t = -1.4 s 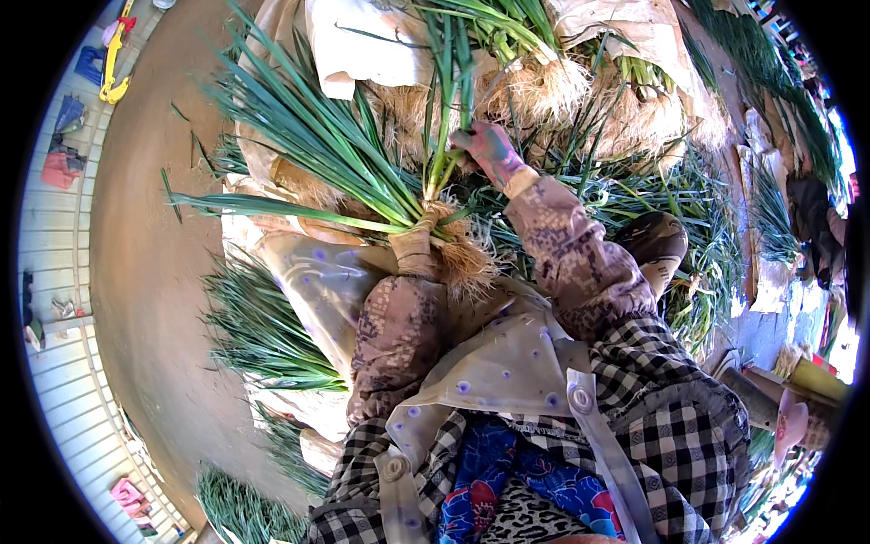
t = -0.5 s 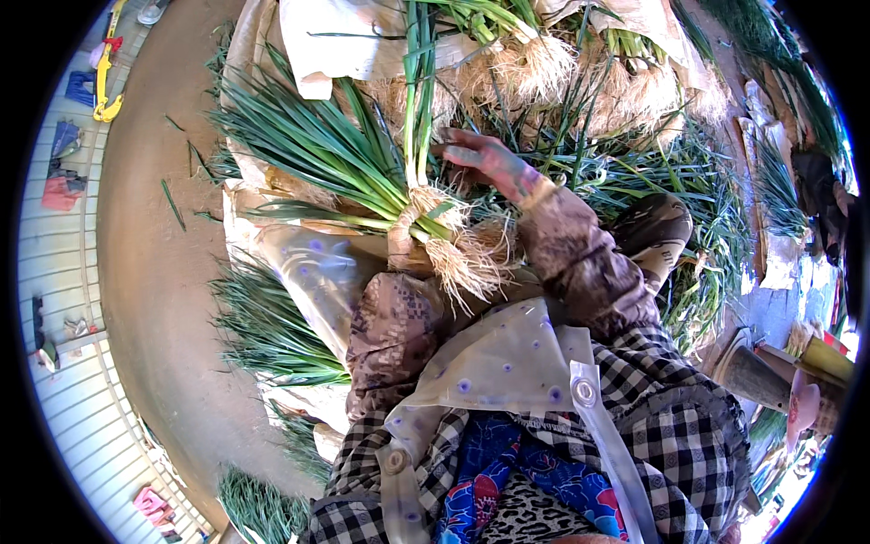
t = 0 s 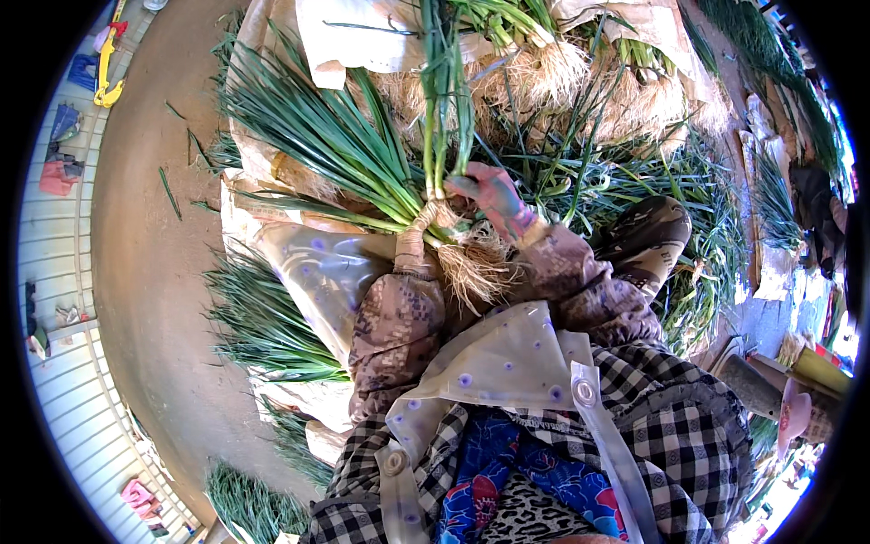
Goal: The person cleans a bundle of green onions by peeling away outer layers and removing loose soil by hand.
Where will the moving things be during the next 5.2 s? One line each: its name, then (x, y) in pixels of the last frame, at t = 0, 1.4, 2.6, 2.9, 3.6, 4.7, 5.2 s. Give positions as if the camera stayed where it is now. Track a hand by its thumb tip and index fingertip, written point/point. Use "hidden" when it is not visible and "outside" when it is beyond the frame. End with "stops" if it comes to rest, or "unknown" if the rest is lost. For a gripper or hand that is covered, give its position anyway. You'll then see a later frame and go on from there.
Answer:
large bunch of green onions: (374, 174) (386, 169) (367, 152) (358, 158) (374, 173) (375, 171) (402, 166)
left hand: (432, 203)/(434, 197) (447, 204)/(446, 206) (423, 178)/(426, 175) (422, 178)/(426, 178) (432, 211)/(436, 196) (428, 202)/(435, 187) (467, 218)/(464, 220)
right hand: (457, 178)/(451, 174) (471, 159)/(472, 165) (559, 187)/(539, 191) (545, 201)/(552, 177) (453, 115)/(445, 119) (573, 155)/(567, 154) (441, 132)/(443, 127)

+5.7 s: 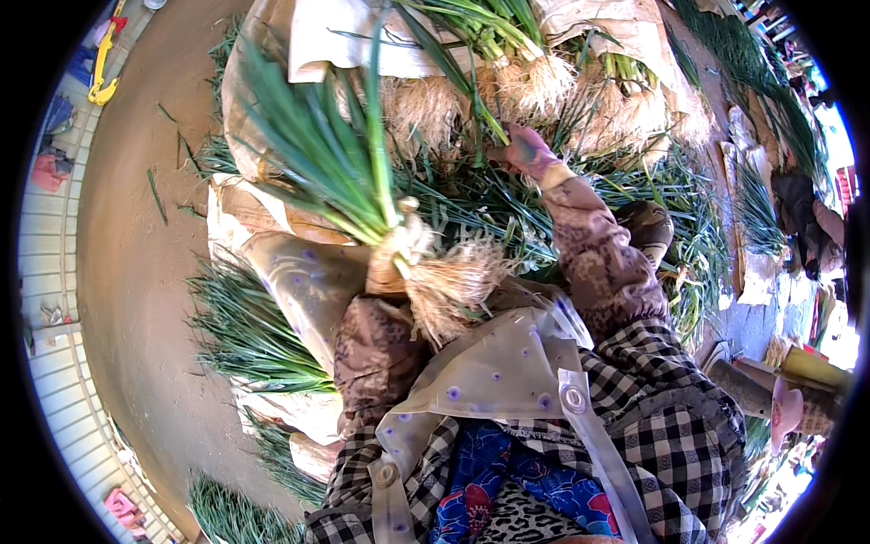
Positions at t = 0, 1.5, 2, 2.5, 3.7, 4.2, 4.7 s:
large bunch of green onions: (353, 190) (374, 188) (392, 184) (389, 180) (343, 78) (412, 94) (431, 127)
left hand: (403, 231)/(418, 202) (438, 227)/(442, 228) (439, 221)/(440, 215) (436, 211)/(444, 187) (381, 63)/(382, 68) (472, 107)/(473, 99) (473, 165)/(484, 155)
right hand: (495, 145)/(493, 141) (420, 159)/(420, 162) (494, 162)/(491, 165) (478, 194)/(469, 185) (566, 214)/(559, 215) (537, 137)/(513, 118) (462, 170)/(469, 109)

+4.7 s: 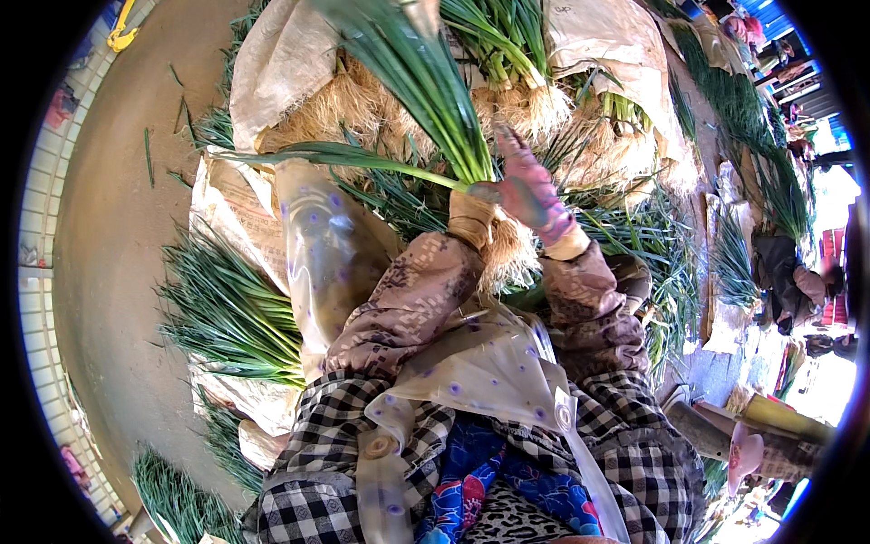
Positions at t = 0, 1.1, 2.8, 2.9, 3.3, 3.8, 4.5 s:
large bunch of green onions: (455, 136) (516, 173) (562, 160) (551, 162) (521, 183) (507, 177) (453, 172)
left hand: (485, 181)/(496, 174) (511, 239)/(495, 220) (537, 189)/(524, 137) (536, 186)/(524, 150) (463, 177)/(463, 189) (454, 212)/(416, 166) (475, 249)/(433, 218)
right hand: (481, 177)/(500, 126) (610, 200)/(594, 200) (575, 143)/(546, 129) (552, 149)/(531, 148) (515, 182)/(505, 176) (505, 170)/(491, 168) (457, 181)/(457, 177)

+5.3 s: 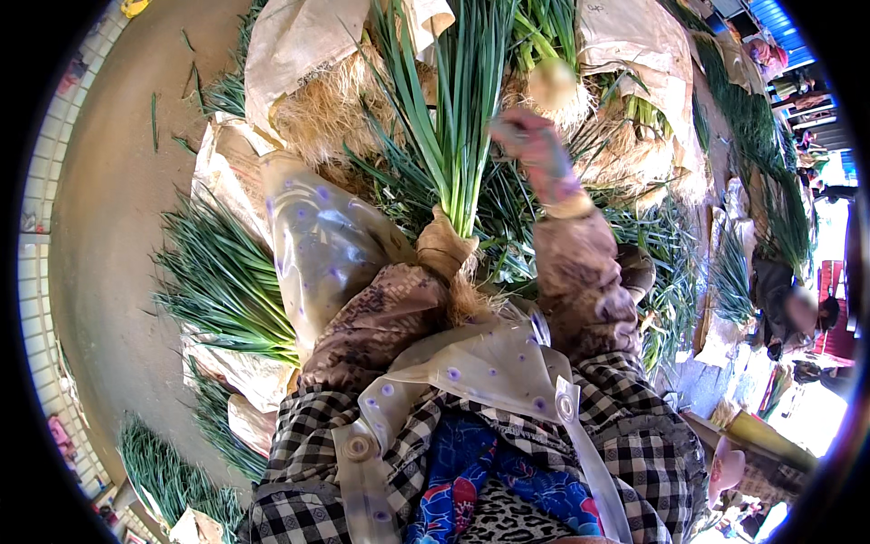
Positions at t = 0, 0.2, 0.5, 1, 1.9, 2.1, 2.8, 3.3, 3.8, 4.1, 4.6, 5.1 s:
large bunch of green onions: (455, 156) (456, 157) (471, 140) (509, 96) (179, 279) (119, 327) (266, 303) hidden hidden hidden hidden hidden
small bunch of green onions: hidden hidden hidden hidden hidden hidden hidden (507, 24) (522, 23) (450, 67) (478, 118) (443, 132)
left hand: (474, 239)/(433, 207) (472, 237)/(434, 207) (483, 140)/(502, 127) (529, 125)/(542, 136) (221, 278)/(233, 255) (167, 318)/(169, 294) (315, 307)/(302, 308) (313, 317)/(295, 316) (250, 185)/(231, 169) (461, 133)/(459, 128) (472, 190)/(491, 197) (421, 180)/(432, 187)
right hand: (511, 126)/(503, 125) (619, 147)/(616, 149) (585, 209)/(607, 181) (576, 151)/(577, 132) (434, 243)/(422, 212) (470, 219)/(456, 210) (480, 209)/(471, 196) (530, 201)/(535, 186) (553, 102)/(571, 94) (475, 165)/(481, 151) (486, 103)/(472, 110) (485, 163)/(484, 165)

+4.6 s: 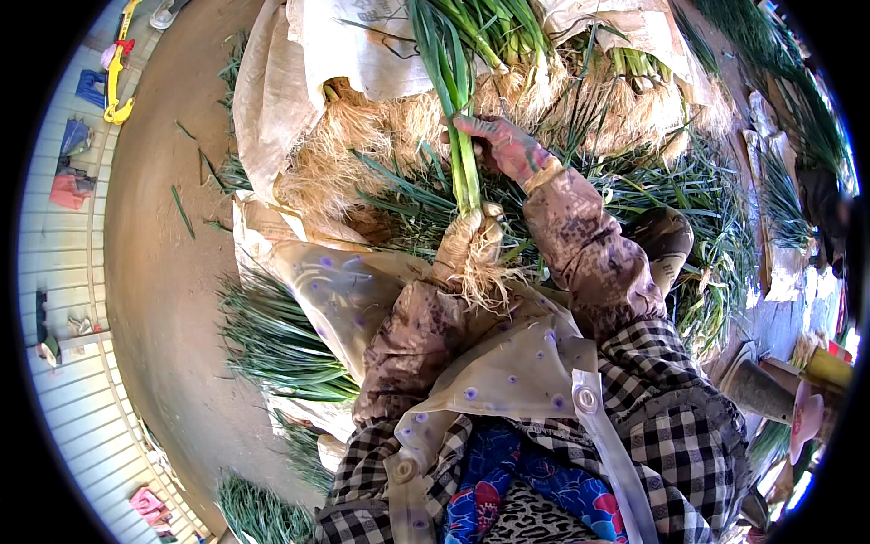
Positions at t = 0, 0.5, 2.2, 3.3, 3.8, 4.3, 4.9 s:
small bunch of green onions: (459, 136) (440, 154) (440, 142) (426, 163) (400, 177) (345, 98) (400, 114)
left hand: (475, 211)/(497, 211) (433, 208)/(447, 211) (469, 218)/(477, 227) (475, 239)/(485, 246) (432, 254)/(445, 214) (429, 111)/(442, 108) (449, 144)/(452, 138)
right hand: (460, 120)/(452, 129) (492, 171)/(493, 171) (451, 189)/(458, 185) (452, 135)/(448, 144) (572, 156)/(574, 159) (495, 102)/(509, 69) (478, 162)/(472, 155)

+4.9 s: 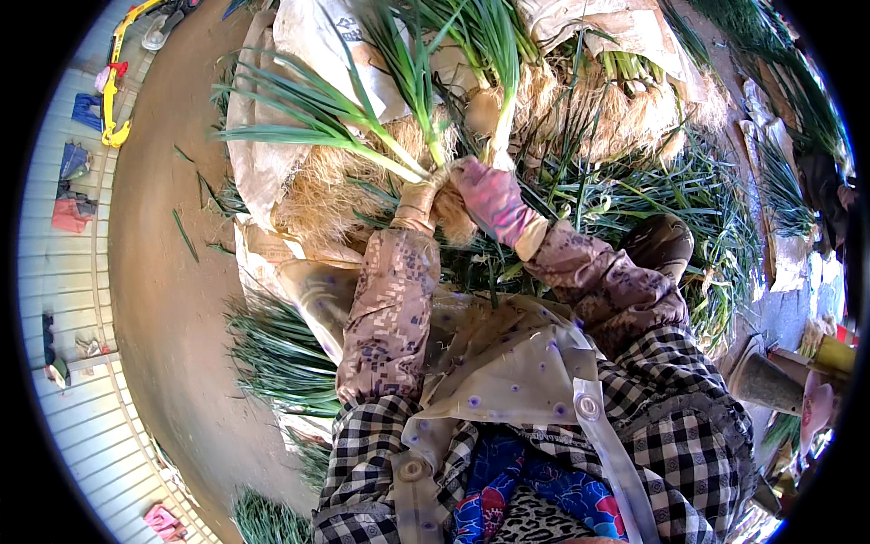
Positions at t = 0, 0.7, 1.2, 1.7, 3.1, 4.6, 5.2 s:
small bunch of green onions: (394, 136) (382, 182) (402, 174) (389, 192) (393, 194) (417, 218) (432, 215)
green onion stalk with roots: (508, 84) (521, 134) stops
left hand: (443, 165)/(446, 157) (439, 216)/(435, 207) (442, 222)/(434, 206) (427, 232)/(424, 223) (428, 233)/(432, 228) (469, 266)/(466, 249) (465, 267)/(473, 252)
right hand: (474, 180)/(468, 172) (441, 182)/(442, 184) (498, 230)/(495, 218) (465, 194)/(465, 190) (568, 237)/(565, 231) (476, 227)/(473, 234) (477, 211)/(473, 210)

